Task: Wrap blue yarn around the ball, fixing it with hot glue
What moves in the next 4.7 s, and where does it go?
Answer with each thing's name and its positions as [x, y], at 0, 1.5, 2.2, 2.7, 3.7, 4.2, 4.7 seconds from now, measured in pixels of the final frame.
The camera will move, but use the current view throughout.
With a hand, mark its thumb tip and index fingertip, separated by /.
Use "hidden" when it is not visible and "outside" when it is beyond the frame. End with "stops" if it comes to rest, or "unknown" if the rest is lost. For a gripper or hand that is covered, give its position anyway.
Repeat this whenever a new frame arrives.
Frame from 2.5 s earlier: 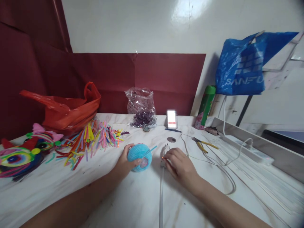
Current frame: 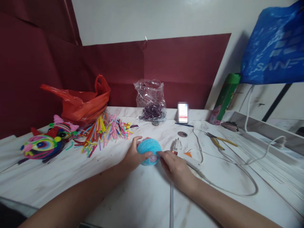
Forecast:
left hand: [152, 153]/[142, 139] [154, 152]/[146, 140] [157, 159]/[147, 139] [155, 157]/[145, 138] stops
right hand: [163, 159]/[156, 155] [163, 158]/[157, 157] [163, 156]/[162, 158] [162, 156]/[161, 157] [162, 155]/[160, 159] [161, 156]/[159, 155] [162, 156]/[161, 159]

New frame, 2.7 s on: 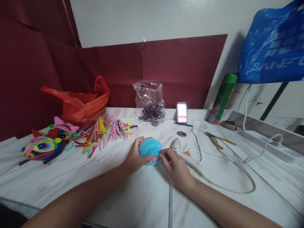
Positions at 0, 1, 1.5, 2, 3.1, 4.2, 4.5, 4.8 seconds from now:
ball wrapped in blue yarn: [150, 151] [150, 150] [149, 150] [150, 150] [148, 150] [147, 149] [147, 147] [142, 144]
left hand: [154, 156]/[144, 138] [153, 154]/[143, 140] [153, 154]/[143, 140] [154, 155]/[144, 140] [152, 150]/[142, 140] [152, 159]/[142, 138] [151, 156]/[142, 137] [141, 142]/[136, 136]
right hand: [161, 155]/[160, 157] [160, 155]/[159, 158] [159, 156]/[158, 155] [161, 156]/[159, 159] [160, 158]/[153, 154] [158, 164]/[151, 160] [158, 163]/[150, 158] [179, 151]/[179, 151]

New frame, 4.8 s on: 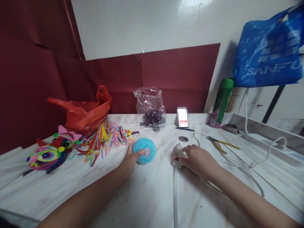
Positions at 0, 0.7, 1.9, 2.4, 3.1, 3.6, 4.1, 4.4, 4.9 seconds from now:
white hot glue gun: [178, 156] [180, 154] [177, 167] [176, 166] stops
left hand: [144, 149]/[138, 142] [145, 149]/[138, 142] [149, 155]/[142, 144] [149, 155]/[142, 144] [147, 151]/[141, 143] stops
right hand: [182, 157]/[182, 157] [188, 163]/[183, 160] [178, 173]/[176, 173] unknown

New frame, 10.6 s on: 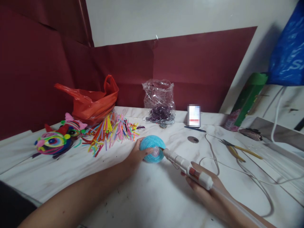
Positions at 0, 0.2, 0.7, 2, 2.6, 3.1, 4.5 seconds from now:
ball wrapped in blue yarn: [152, 149] [151, 147] [153, 148] [157, 156] [157, 156] [156, 155] [154, 154]
white hot glue gun: [189, 169] [189, 160] [187, 161] hidden hidden hidden [189, 157]
left hand: [153, 148]/[148, 139] [151, 146]/[146, 138] [153, 149]/[148, 139] [161, 159]/[153, 142] [163, 161]/[153, 142] [160, 159]/[151, 141] [160, 160]/[149, 141]
right hand: [188, 174]/[186, 178] [192, 170]/[190, 170] [198, 171]/[195, 170] [167, 158]/[170, 157] [167, 159]/[169, 157] [174, 149]/[173, 147] [165, 166]/[156, 162]

